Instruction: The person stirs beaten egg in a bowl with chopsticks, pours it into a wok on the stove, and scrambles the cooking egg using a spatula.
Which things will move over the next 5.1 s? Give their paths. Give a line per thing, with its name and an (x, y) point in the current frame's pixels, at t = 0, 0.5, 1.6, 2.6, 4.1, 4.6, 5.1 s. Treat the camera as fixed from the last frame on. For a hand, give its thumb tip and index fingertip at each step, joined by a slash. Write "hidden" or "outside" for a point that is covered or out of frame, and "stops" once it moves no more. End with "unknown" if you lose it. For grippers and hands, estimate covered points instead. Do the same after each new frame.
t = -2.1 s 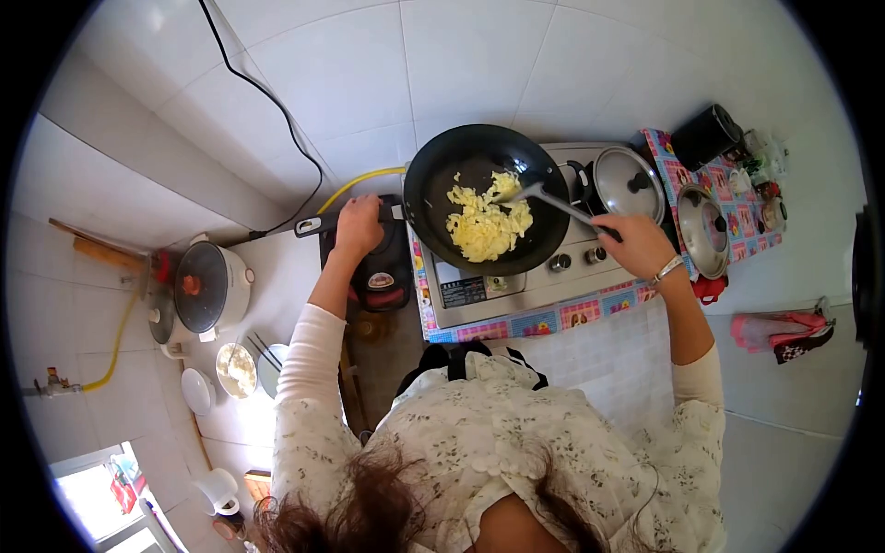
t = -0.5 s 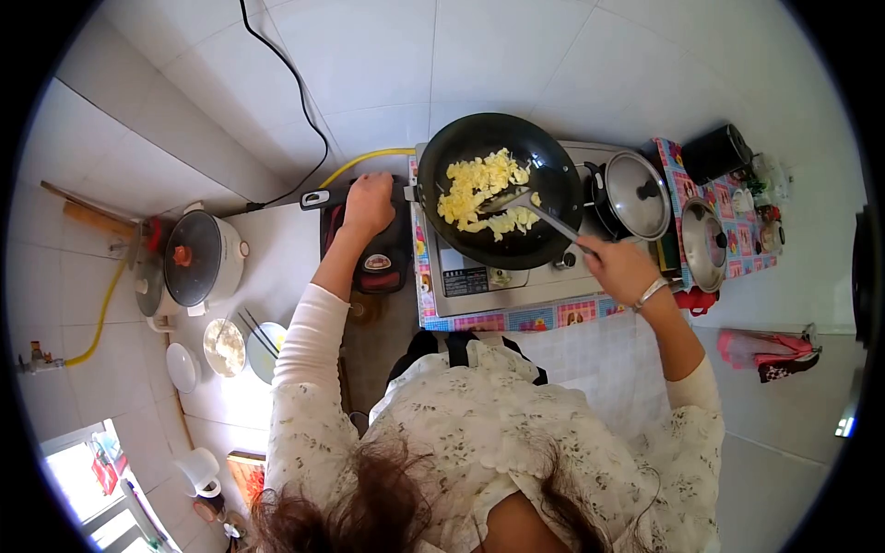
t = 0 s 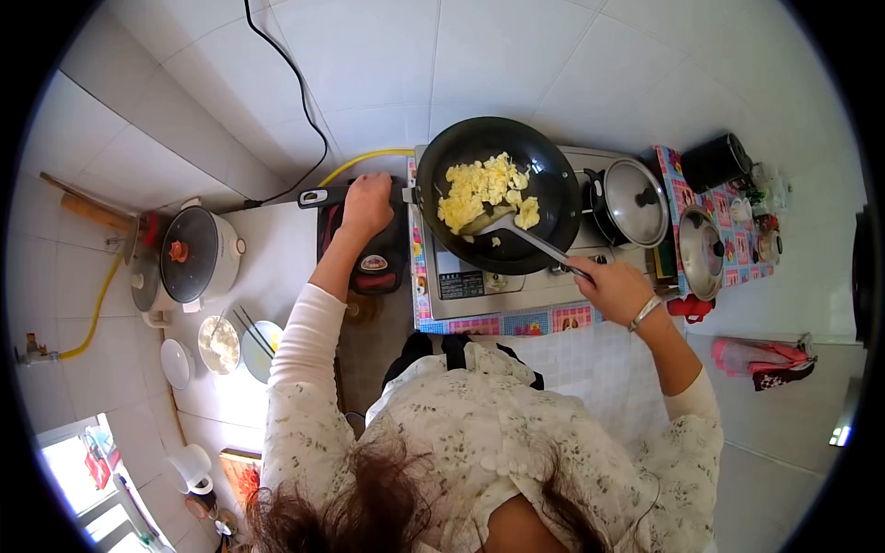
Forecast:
metal spatula with black handle: (527, 236) (575, 221) (559, 208) (541, 172) (522, 190) (524, 198) (535, 214)
yellow scrambled egg: (484, 191) (483, 191) (472, 192) (475, 198) (488, 208) (487, 197) (485, 183)
right hand: (586, 272)/(577, 256) (622, 258)/(614, 244) (625, 248)/(615, 229) (609, 183)/(593, 173) (591, 195)/(579, 181) (586, 222)/(577, 206) (592, 257)/(583, 236)

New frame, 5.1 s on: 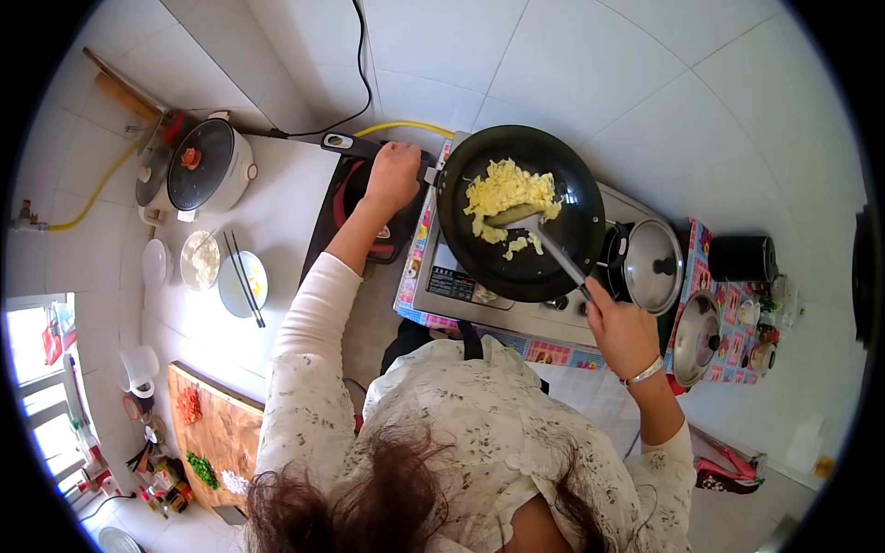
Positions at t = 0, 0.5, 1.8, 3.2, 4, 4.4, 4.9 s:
metal spatula with black handle: (549, 246) (541, 249) (543, 239) (579, 258) (546, 268) (546, 268) (574, 245)
right hand: (590, 313)/(589, 287) (593, 309)/(592, 285) (598, 290)/(594, 270) (608, 321)/(608, 296) (553, 306)/(564, 295) (595, 298)/(599, 295) (609, 318)/(605, 292)

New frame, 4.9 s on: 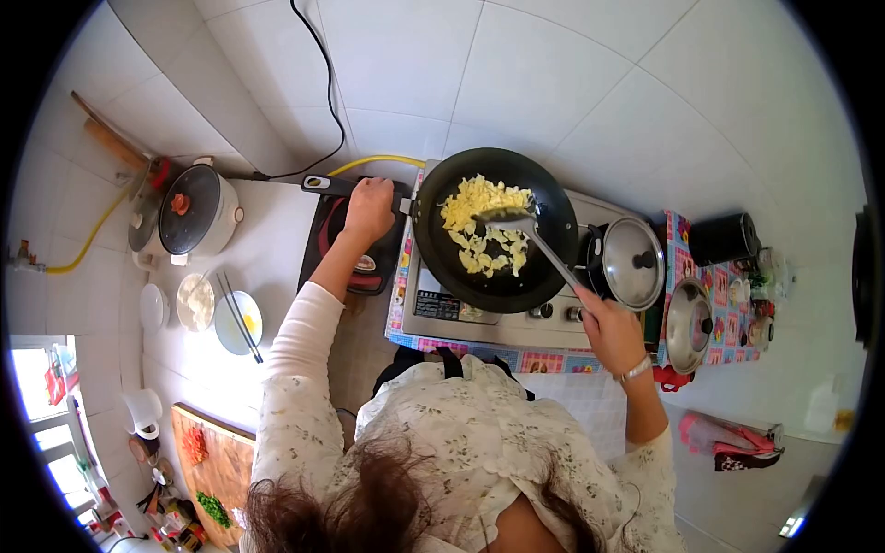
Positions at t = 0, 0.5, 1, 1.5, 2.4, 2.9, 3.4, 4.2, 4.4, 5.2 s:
metal spatula with black handle: (545, 250) (513, 266) (526, 239) (512, 233) (507, 248) (523, 247) (536, 236) (530, 234) (528, 233) (519, 244)
yellow scrambled egg: (484, 220) (487, 219) (483, 235) (483, 235) (478, 235) stops
right hand: (586, 314)/(578, 289) (567, 315)/(556, 292) (566, 286)/(560, 271) (545, 278)/(543, 265) (542, 293)/(541, 277) (552, 296)/(551, 282) (558, 279)/(559, 267) (551, 272)/(552, 263) (546, 276)/(547, 269) (545, 292)/(545, 281)

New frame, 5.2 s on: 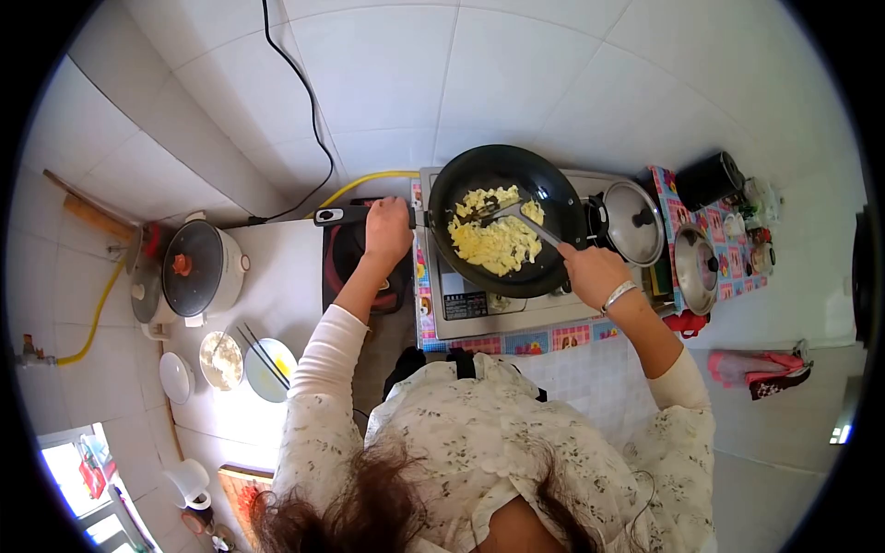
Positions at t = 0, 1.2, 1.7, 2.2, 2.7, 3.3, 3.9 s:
metal spatula with black handle: (536, 228) (553, 214) (574, 215) (556, 232) (560, 241) (555, 243) (577, 235)
right hand: (575, 265)/(570, 256) (581, 251)/(581, 242) (608, 254)/(604, 242) (597, 274)/(590, 259) (590, 282)/(582, 268) (592, 285)/(586, 269) (614, 283)/(608, 265)

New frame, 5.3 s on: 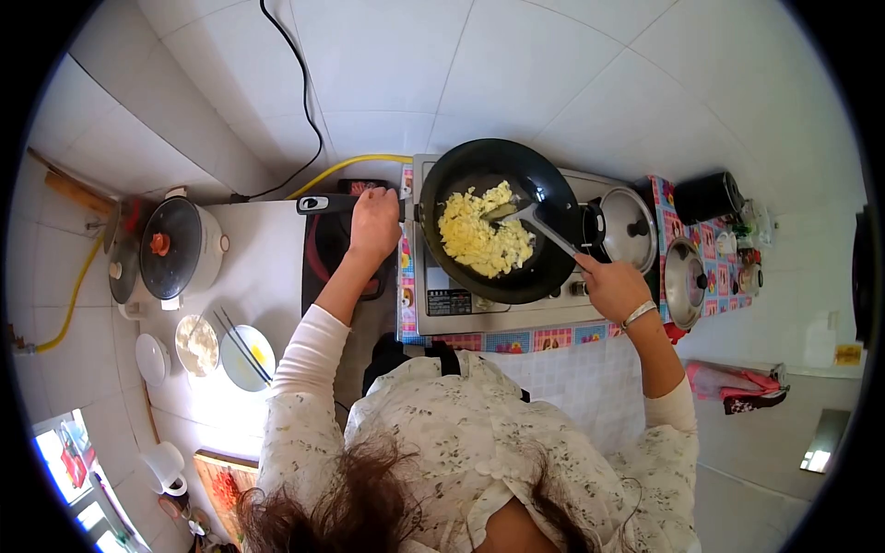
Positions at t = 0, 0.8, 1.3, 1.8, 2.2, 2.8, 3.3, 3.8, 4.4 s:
metal spatula with black handle: (549, 232) (559, 226) (545, 232) (555, 230) (554, 235) (542, 239) (551, 231) (545, 244) (528, 246)
right hand: (592, 274)/(583, 259) (605, 266)/(599, 250) (590, 268)/(580, 251) (597, 272)/(591, 258) (596, 278)/(590, 262) (580, 289)/(571, 269) (592, 280)/(586, 262) (585, 290)/(579, 272) (569, 290)/(561, 268)

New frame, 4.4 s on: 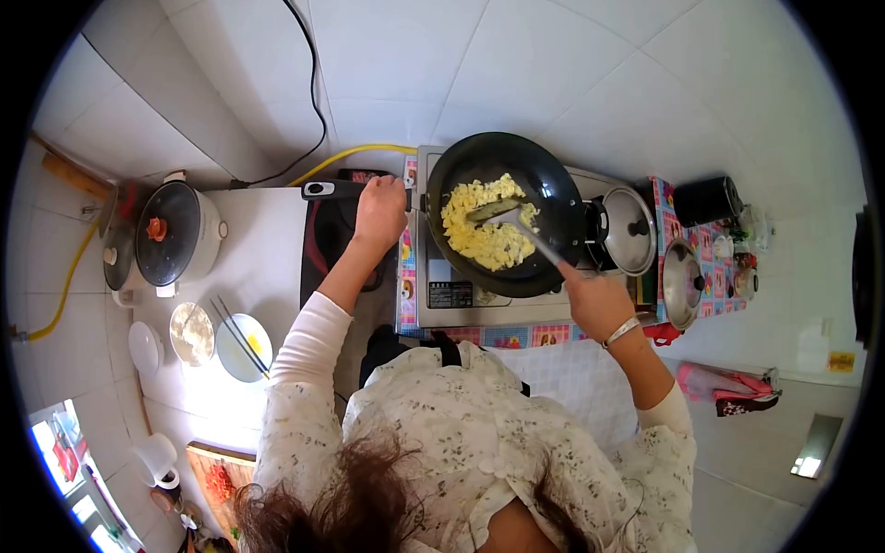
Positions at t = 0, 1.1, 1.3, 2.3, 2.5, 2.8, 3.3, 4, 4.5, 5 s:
metal spatula with black handle: (535, 239) (546, 246) (547, 247) (573, 258) (553, 262) (540, 240) (537, 234) (533, 207) (536, 225) (539, 226)
right hand: (575, 284)/(568, 262) (574, 299)/(569, 279) (584, 297)/(578, 277) (620, 299)/(611, 283) (607, 299)/(597, 284) (594, 289)/(584, 271) (592, 281)/(581, 263) (577, 244)/(569, 230) (577, 263)/(568, 248) (580, 263)/(572, 250)

